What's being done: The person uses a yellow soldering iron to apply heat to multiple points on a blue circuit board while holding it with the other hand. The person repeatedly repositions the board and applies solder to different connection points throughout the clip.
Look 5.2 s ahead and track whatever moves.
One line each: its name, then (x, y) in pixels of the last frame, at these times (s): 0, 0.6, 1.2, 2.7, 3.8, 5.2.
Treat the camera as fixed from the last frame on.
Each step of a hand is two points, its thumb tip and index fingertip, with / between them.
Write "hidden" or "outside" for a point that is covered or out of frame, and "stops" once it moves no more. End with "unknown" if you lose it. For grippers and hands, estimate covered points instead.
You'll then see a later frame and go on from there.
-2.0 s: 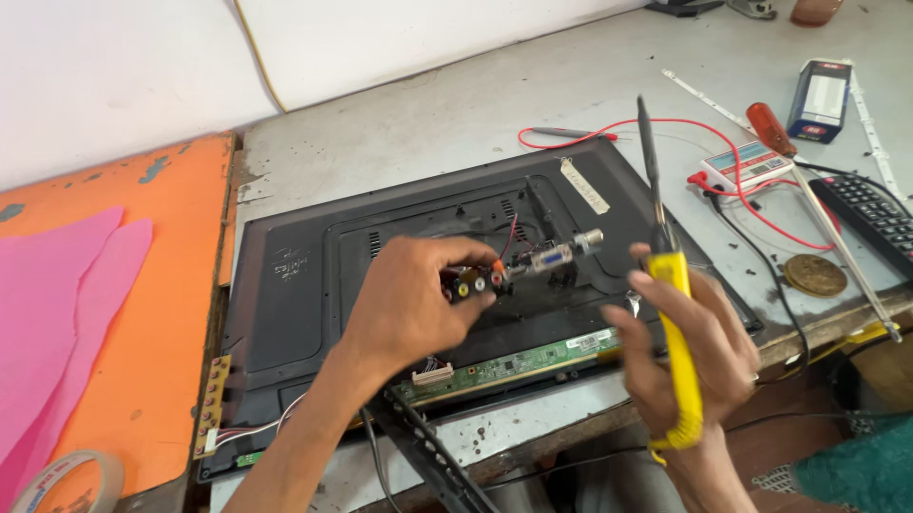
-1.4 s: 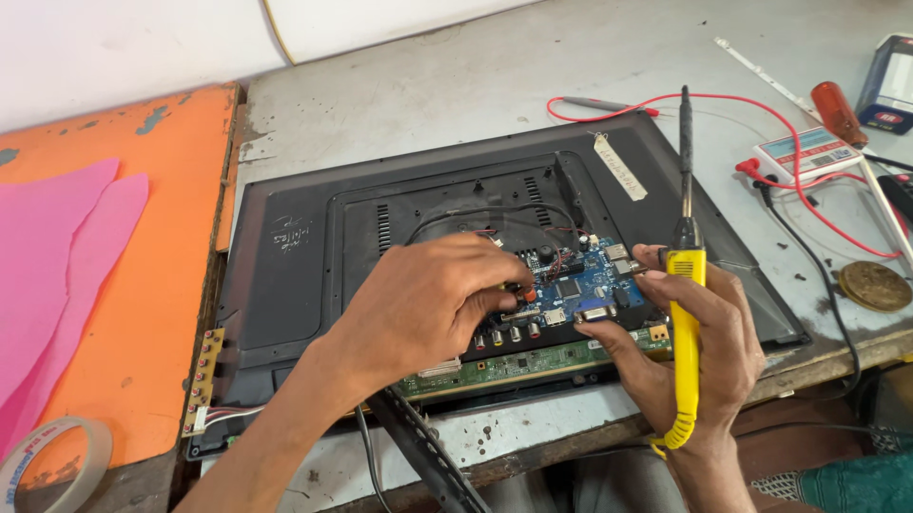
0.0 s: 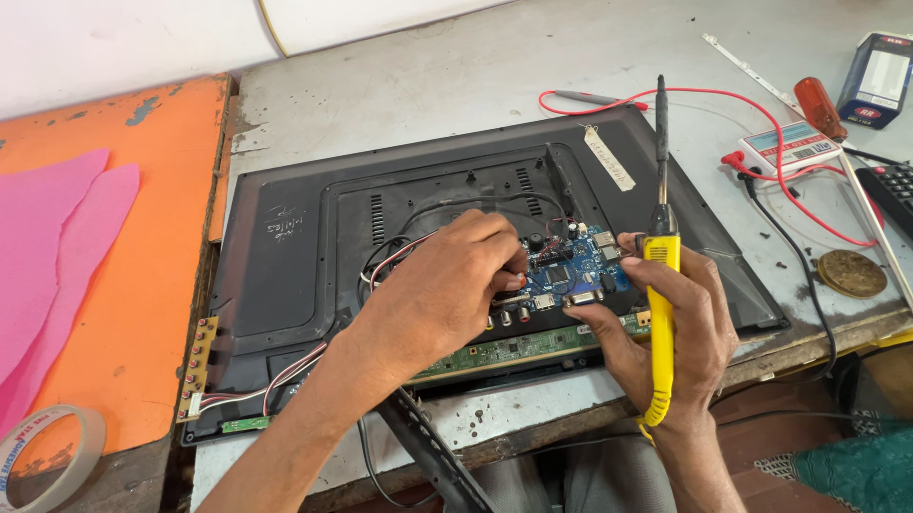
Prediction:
yellow soldering iron: (660, 259) (651, 260) (662, 274) outside outside outside
blue circuit board: (516, 278) (526, 281) (523, 285) outside (481, 284) (463, 260)
left hand: (501, 282)/(513, 272) (516, 280)/(515, 273) (522, 337)/(492, 210) outside (463, 346)/(454, 239) (485, 319)/(454, 204)
right hand: (564, 306)/(635, 258) (565, 307)/(630, 264) (573, 316)/(640, 280) outside (543, 326)/(526, 288) (508, 272)/(503, 249)

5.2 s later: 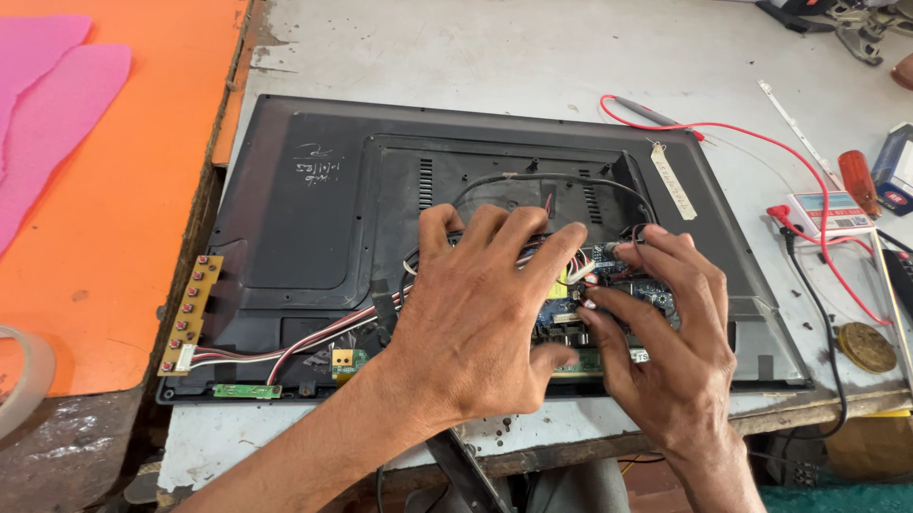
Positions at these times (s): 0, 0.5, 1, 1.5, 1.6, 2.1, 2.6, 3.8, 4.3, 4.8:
left hand: (565, 360)/(575, 233) (544, 361)/(561, 224) (543, 361)/(553, 220) (563, 361)/(554, 216) (564, 365)/(552, 221) (568, 352)/(558, 240) (580, 342)/(560, 256) (566, 279)/(603, 294) (581, 277)/(586, 295) (573, 270)/(593, 291)
right hand: (589, 311)/(597, 289) (587, 301)/(586, 286) (582, 307)/(580, 285) (595, 293)/(590, 273) (603, 285)/(594, 271) (630, 273)/(630, 248) (620, 318)/(655, 274) (613, 322)/(652, 288) stops

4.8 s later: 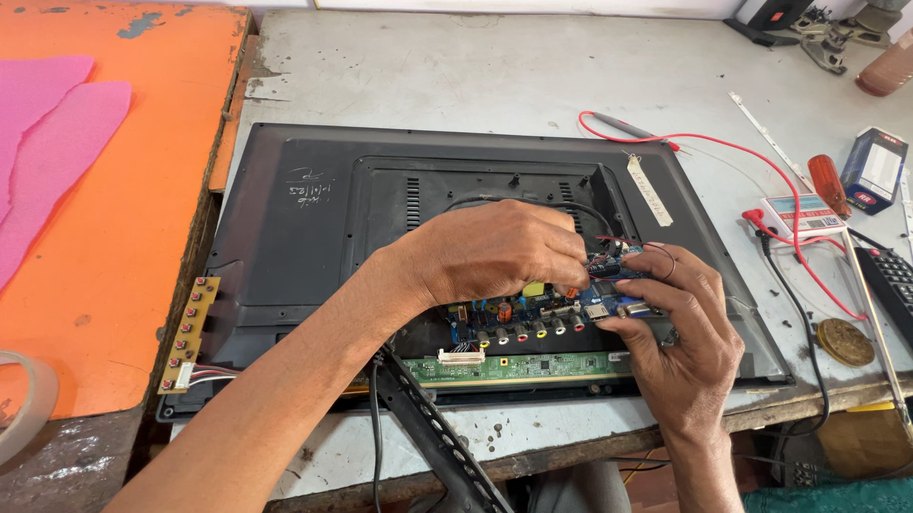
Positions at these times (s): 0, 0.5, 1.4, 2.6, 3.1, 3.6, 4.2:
blue circuit board: (536, 295) (536, 297) (536, 296) (550, 282) (565, 264) (557, 274) (568, 259)
left hand: (552, 273)/(571, 292) (547, 273)/(569, 291) (539, 274)/(563, 294) (555, 388)/(583, 278) (540, 290)/(539, 263) (545, 300)/(549, 275) (569, 266)/(573, 249)
right hand: (590, 317)/(623, 284) (590, 317)/(623, 288) (590, 318)/(622, 287) (602, 313)/(636, 268) (650, 335)/(622, 315) outside/(364, 511) (648, 489)/(653, 456)

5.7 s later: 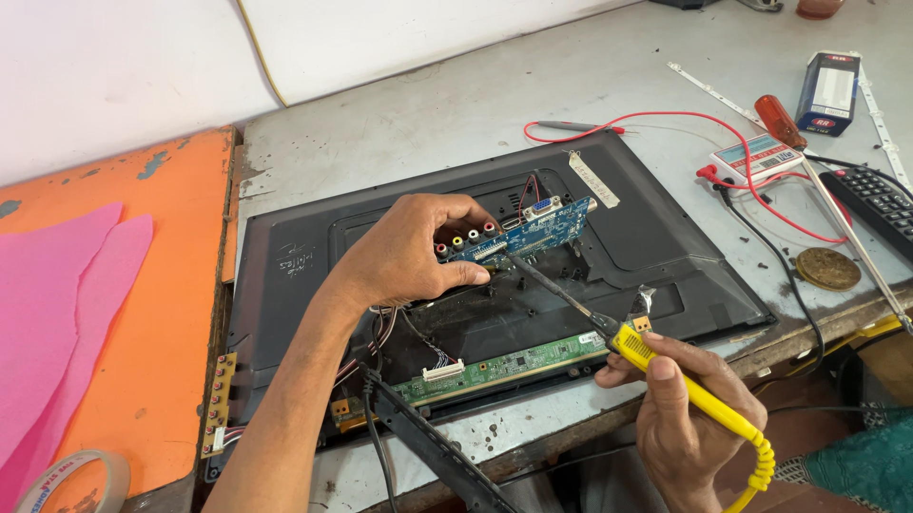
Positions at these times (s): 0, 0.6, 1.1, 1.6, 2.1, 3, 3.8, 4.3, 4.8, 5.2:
yellow soldering iron: (632, 346) (606, 367) stops
right hand: (662, 355)/(644, 339) (618, 377)/(630, 361) (620, 372)/(632, 355) stops

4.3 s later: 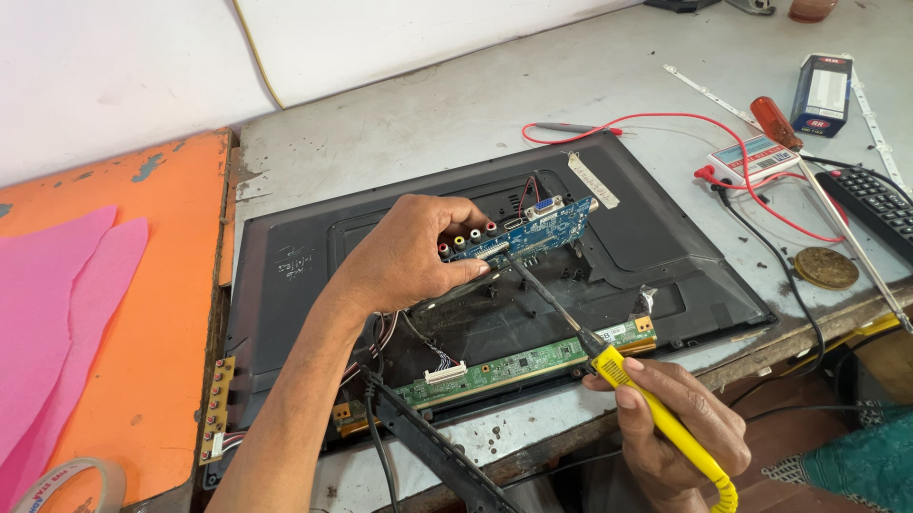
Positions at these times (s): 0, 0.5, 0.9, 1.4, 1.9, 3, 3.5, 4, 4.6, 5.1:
left hand: (483, 273)/(489, 234) (482, 273)/(488, 233) (485, 273)/(489, 233) (482, 273)/(490, 234) (482, 255)/(489, 236) (485, 254)/(498, 243) (478, 252)/(498, 239) (475, 253)/(489, 239) (476, 249)/(486, 239) (474, 270)/(475, 240)

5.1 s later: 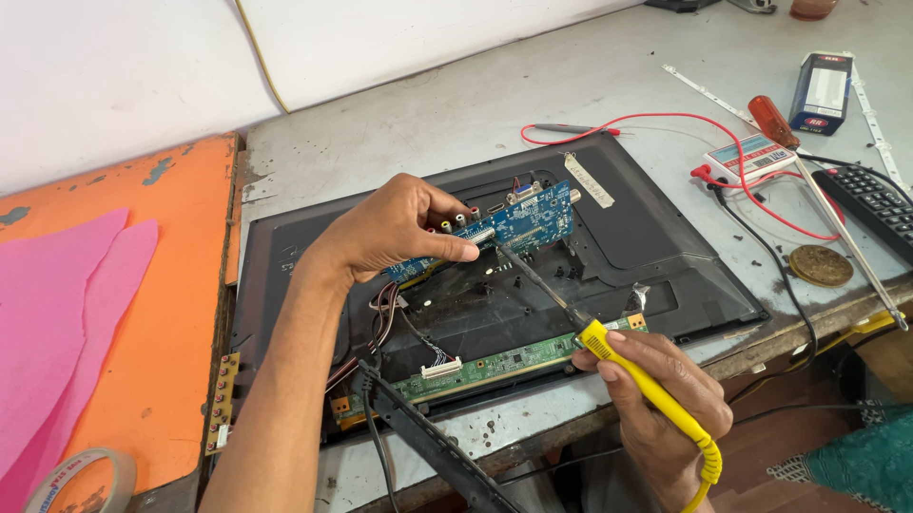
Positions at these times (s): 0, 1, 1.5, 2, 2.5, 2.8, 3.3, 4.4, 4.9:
yellow soldering iron: (596, 339) (596, 337) (594, 336) (594, 335) (594, 336) (594, 336) (670, 330) (606, 239) (603, 240)
blue circuit board: (481, 235) (482, 236) (482, 234) (482, 234) (481, 233) (482, 233) (487, 249) (491, 275) (492, 278)
left hand: (468, 262)/(471, 234) (465, 262)/(472, 230) (466, 260)/(475, 230) (466, 259)/(475, 228) (466, 259)/(475, 229) (467, 258)/(474, 228) (478, 267)/(486, 239) (443, 304)/(468, 291) (446, 289)/(468, 292)
right hand: (602, 355)/(611, 332) (604, 351)/(610, 329) (601, 350)/(607, 328) (602, 352)/(607, 328) (600, 352)/(609, 329) (599, 351)/(607, 329) (679, 357)/(694, 326) (547, 289)/(581, 250) (544, 289)/(578, 256)

